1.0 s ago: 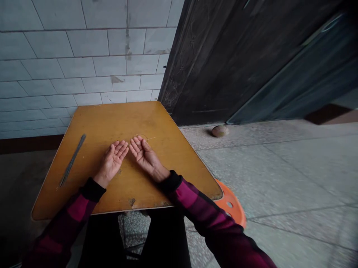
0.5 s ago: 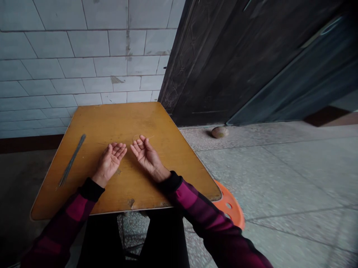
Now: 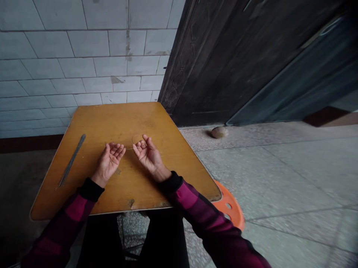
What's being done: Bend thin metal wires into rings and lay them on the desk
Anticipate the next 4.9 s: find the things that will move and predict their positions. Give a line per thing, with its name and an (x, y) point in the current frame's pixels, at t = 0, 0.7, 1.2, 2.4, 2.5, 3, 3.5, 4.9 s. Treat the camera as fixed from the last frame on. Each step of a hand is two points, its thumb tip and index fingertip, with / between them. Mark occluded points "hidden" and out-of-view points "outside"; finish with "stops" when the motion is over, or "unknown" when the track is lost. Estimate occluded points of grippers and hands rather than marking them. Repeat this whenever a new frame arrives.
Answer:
thin metal wire: (129, 150) (130, 157) (128, 166) (124, 175) stops
left hand: (108, 144)/(113, 145) (108, 143)/(112, 145) (112, 145)/(116, 148) (119, 155)/(121, 157) (120, 156)/(122, 157) (123, 161)/(123, 163) (124, 163)/(123, 167) (126, 168)/(126, 171)
right hand: (147, 137)/(145, 137) (146, 139)/(143, 138) (140, 139)/(135, 142) (131, 150)/(134, 162) (131, 151)/(134, 164) (131, 157)/(135, 168) (129, 160)/(138, 169) (128, 162)/(132, 172)

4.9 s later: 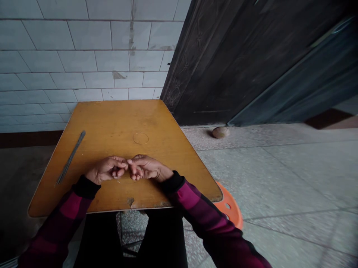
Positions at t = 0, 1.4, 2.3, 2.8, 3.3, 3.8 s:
thin metal wire: (124, 176) (123, 159) (123, 159) (123, 153) (124, 159) (127, 157)
left hand: (126, 166)/(126, 169) (122, 153)/(121, 151) (123, 155)/(122, 154) (115, 148)/(113, 148) (117, 150)/(116, 149) (120, 154)/(118, 152)
right hand: (128, 160)/(132, 171) (119, 171)/(124, 141) (122, 170)/(122, 145) (131, 149)/(127, 144) (132, 146)/(130, 147) (134, 146)/(131, 148)

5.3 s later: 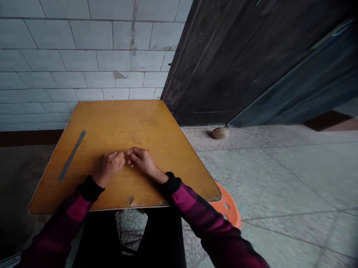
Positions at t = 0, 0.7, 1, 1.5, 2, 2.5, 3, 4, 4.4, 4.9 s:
left hand: (121, 157)/(121, 163) (120, 156)/(119, 161) (120, 156)/(120, 161) (122, 154)/(120, 148) (120, 153)/(121, 156) (122, 154)/(122, 159) (122, 155)/(122, 161) (117, 148)/(127, 157) (118, 149)/(130, 157) (118, 149)/(131, 157)
right hand: (126, 152)/(128, 157) (129, 155)/(124, 154) (129, 155)/(126, 157) (131, 151)/(131, 157) (131, 146)/(132, 150) (127, 152)/(126, 155) (127, 156)/(125, 157) (129, 152)/(130, 154) stops

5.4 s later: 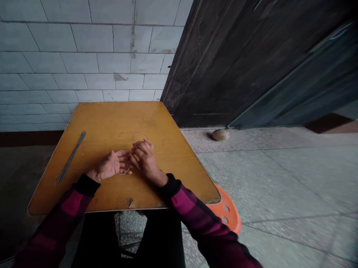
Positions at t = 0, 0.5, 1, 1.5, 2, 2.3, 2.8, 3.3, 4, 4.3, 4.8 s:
thin metal wire: (126, 165) (126, 166) (127, 157) (127, 158) (126, 156) (138, 155) (157, 139) (162, 142) (150, 148) (139, 156) (134, 159)
left hand: (112, 151)/(131, 153) (116, 154)/(130, 155) (126, 173)/(127, 141) (127, 167)/(127, 143) (121, 152)/(120, 151) (123, 155)/(121, 153) (123, 157)/(121, 153) (122, 156)/(122, 153) (133, 150)/(133, 151) (134, 154)/(134, 154) (130, 152)/(131, 154)
right hand: (130, 153)/(130, 155) (130, 154)/(131, 156) (133, 152)/(133, 154) (133, 152)/(133, 155) (136, 151)/(136, 154) (144, 145)/(144, 148) (157, 135)/(156, 138) (164, 137)/(163, 134) (156, 141)/(154, 143) (145, 148)/(146, 148) (140, 152)/(135, 154)

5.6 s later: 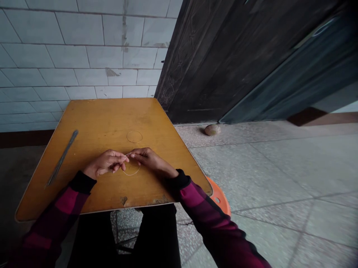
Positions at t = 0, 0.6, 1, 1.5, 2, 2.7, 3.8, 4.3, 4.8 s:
thin metal wire: (131, 165) (125, 158) (126, 158) (125, 154) (128, 162) (126, 161) (125, 160) (124, 164) (125, 161)
left hand: (127, 159)/(127, 163) (123, 151)/(124, 154) (124, 151)/(125, 154) (120, 148)/(120, 151) (123, 155)/(121, 158) (123, 153)/(124, 156) (121, 153)/(121, 157) (123, 155)/(125, 157) (123, 154)/(125, 156)
right hand: (130, 156)/(126, 159) (124, 166)/(127, 143) (125, 165)/(126, 145) (128, 177)/(126, 142) (127, 178)/(122, 146) (129, 157)/(132, 161) (127, 156)/(128, 159) (130, 155)/(128, 156) (132, 154)/(131, 158)

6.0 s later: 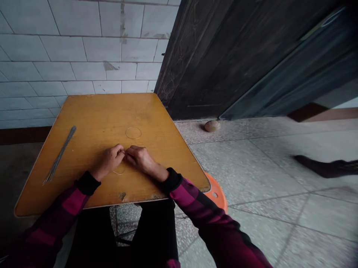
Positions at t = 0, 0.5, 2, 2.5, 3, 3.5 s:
thin metal wire: (119, 164) (120, 158) (120, 151) (119, 153) (119, 152) (129, 153)
left hand: (122, 151)/(122, 155) (123, 150)/(119, 152) (116, 139)/(121, 138) (112, 137)/(119, 140) (112, 136)/(119, 137) (118, 139)/(120, 137)
right hand: (127, 155)/(126, 158) (130, 152)/(130, 156) (127, 149)/(129, 151) (125, 151)/(126, 153) (126, 150)/(127, 152) (135, 148)/(135, 150)

